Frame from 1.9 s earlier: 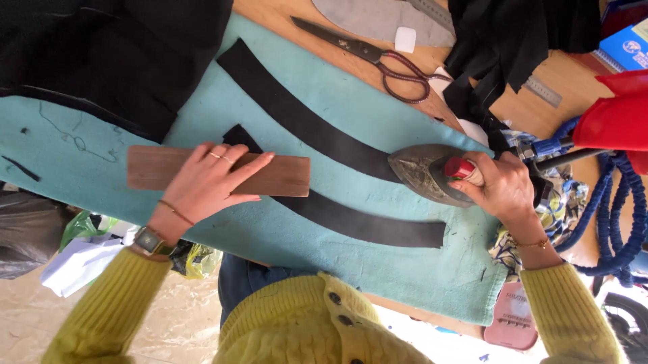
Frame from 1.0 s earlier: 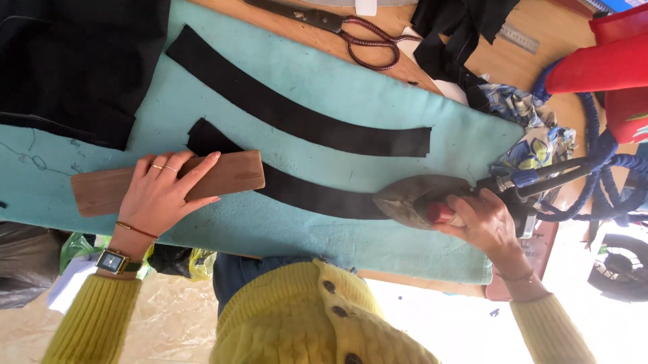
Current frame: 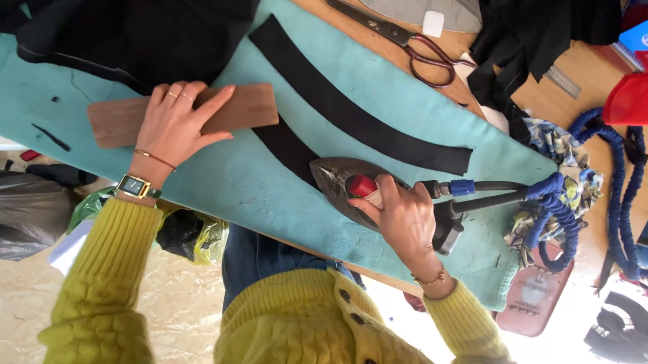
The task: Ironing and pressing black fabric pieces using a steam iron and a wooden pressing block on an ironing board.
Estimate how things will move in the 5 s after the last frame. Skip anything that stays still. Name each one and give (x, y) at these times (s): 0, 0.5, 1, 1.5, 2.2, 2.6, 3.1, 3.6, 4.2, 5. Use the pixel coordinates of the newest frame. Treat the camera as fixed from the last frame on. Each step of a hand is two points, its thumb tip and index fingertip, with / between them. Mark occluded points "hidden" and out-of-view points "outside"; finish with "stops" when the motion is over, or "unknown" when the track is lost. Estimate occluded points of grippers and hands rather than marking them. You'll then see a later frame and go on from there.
steam iron with red handle: (367, 192) (320, 162) (318, 155) (458, 214) (469, 215) (471, 215) (438, 213) (379, 192) (410, 209) (461, 226)
wooden pressing block: (183, 115) (169, 99) (171, 98) (170, 99) (240, 142) stops
left hand: (231, 133)/(229, 90) (218, 117)/(213, 64) (220, 114)/(211, 61) (220, 117)/(209, 65) (275, 171)/(294, 144) (273, 167)/(292, 138) (272, 167)/(291, 138) (264, 167)/(275, 120) (269, 167)/(275, 122) (264, 165)/(280, 124)
right hand: (352, 201)/(382, 189) (299, 155)/(337, 153) (297, 147)/(335, 137) (450, 229)/(471, 212) (466, 233)/(483, 214) (469, 232)/(484, 212) (431, 230)/(452, 214) (351, 204)/(389, 191) (395, 231)/(419, 203) (455, 245)/(471, 222)

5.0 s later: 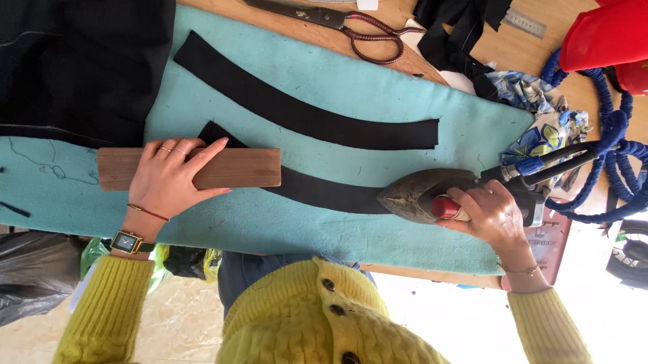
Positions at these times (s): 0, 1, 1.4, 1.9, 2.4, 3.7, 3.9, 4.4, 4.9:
steam iron with red handle: (441, 199) (307, 187) (249, 165) (237, 158) (237, 166) (384, 159) (388, 140) (315, 117) (313, 110)
wooden pressing block: (189, 168) (106, 162) (90, 173) stops
left hand: (227, 184)/(228, 140) (160, 162)/(111, 118) (145, 165)/(92, 127) (145, 165)/(92, 126) (144, 165)/(94, 125) (148, 165)/(96, 123) stops
right hand: (439, 221)/(451, 194) (300, 194)/(311, 169) (238, 158)/(250, 134) (220, 153)/(240, 121) (226, 177)/(229, 132) (382, 151)/(395, 130) (388, 137)/(399, 106) (307, 109)/(319, 81) (304, 116)/(318, 78)

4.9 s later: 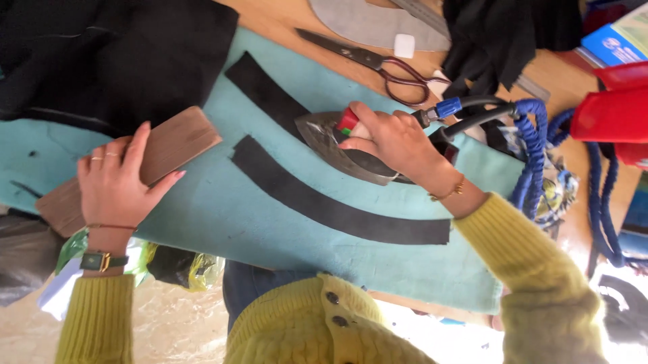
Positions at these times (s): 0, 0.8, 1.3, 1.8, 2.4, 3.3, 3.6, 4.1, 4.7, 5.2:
steam iron with red handle: (349, 144) (451, 173) (453, 174) (451, 174) (428, 176) (274, 92) (276, 93) (326, 140) (348, 153) (394, 221)
wooden pressing block: (130, 171) (130, 172) (130, 172) (132, 171) (130, 173) (117, 176) (118, 176) (123, 172) (129, 171) (128, 175)
right hand: (341, 148)/(358, 116) (451, 183)/(465, 154) (446, 186)/(473, 145) (451, 161)/(469, 155) (427, 162)/(444, 159) (264, 72)/(291, 53) (274, 71)/(289, 52) (347, 119)/(350, 115) (375, 139)/(373, 128) (416, 204)/(412, 198)

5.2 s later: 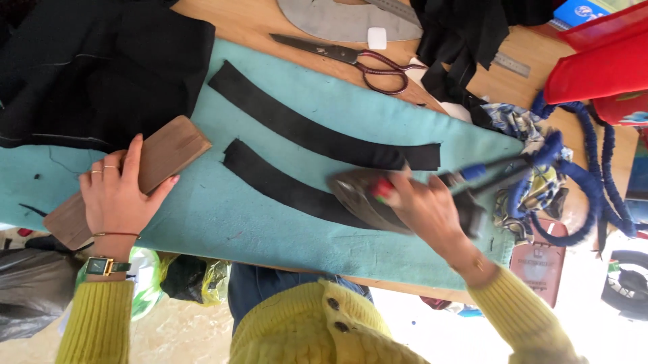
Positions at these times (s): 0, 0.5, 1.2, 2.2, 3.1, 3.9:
steam iron with red handle: (385, 201) (424, 236) (425, 234) (425, 234) (425, 234) (432, 191)
curved black fabric strip: (314, 138) (314, 138) (312, 139) (321, 125) (330, 148) (320, 145)
left hand: (175, 177)/(138, 137) (263, 161)/(257, 131) (383, 185)/(393, 153) (290, 85)/(300, 69) (281, 126)/(268, 93) (299, 209)/(293, 177)
right hand: (405, 182)/(399, 176) (423, 237)/(430, 232) (432, 153)/(426, 134) (405, 164)/(397, 156) (428, 212)/(434, 208) (434, 205)/(451, 179)

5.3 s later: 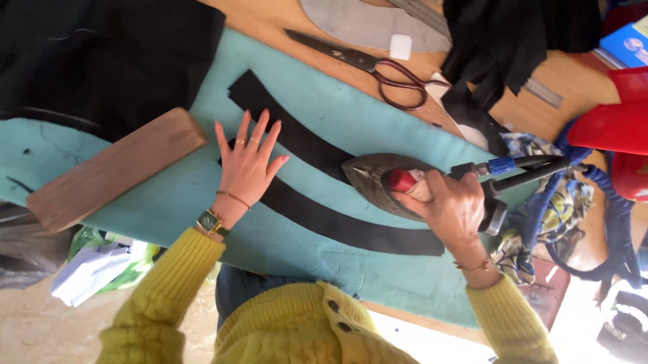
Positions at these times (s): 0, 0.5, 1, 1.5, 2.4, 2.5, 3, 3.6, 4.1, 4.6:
steam iron with red handle: (401, 186) (319, 150) (274, 106) (315, 143) (449, 195) (449, 196) (448, 198) (450, 198) (419, 197) (297, 140)
left hand: (288, 154)/(280, 122) (265, 132)/(264, 104) (200, 191)/(200, 182) (247, 230)/(247, 216) (283, 236)/(282, 214) (282, 236)/(281, 214) (282, 235)/(281, 214) (282, 234)/(281, 213) (282, 233)/(279, 211) (281, 233)/(276, 211)
right hand: (395, 194)/(428, 188) (305, 140)/(343, 134) (252, 80)/(299, 73) (304, 125)/(341, 121) (448, 205)/(476, 191) (449, 205)/(479, 193) (449, 208)/(475, 191) (449, 209)/(475, 190) (411, 200)/(445, 191) (280, 128)/(321, 116)

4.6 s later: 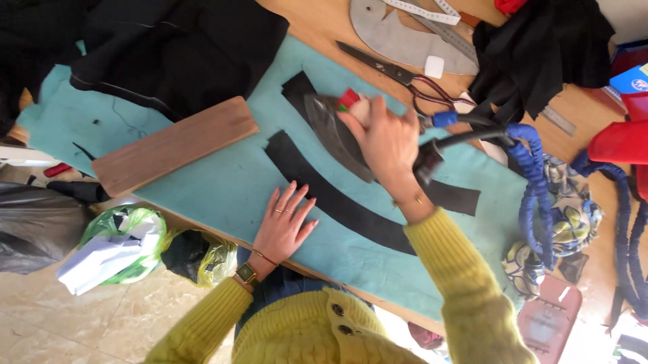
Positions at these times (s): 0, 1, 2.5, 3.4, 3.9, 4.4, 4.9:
steam iron with red handle: (349, 131) (404, 168) (489, 202) (476, 205) (475, 208) (481, 202) (482, 200)
left hand: (318, 221)/(316, 199) (318, 221)/(317, 200) (317, 221)/(315, 200) (314, 224)/(310, 203) (248, 178)/(233, 152) (223, 155)/(178, 121) (229, 153)/(183, 120)
right hand: (336, 119)/(373, 112) (396, 166)/(423, 147) (580, 221)/(578, 199) (491, 207)/(507, 182) (484, 214)/(516, 181) (494, 202)/(506, 184) (495, 192)/(510, 196)

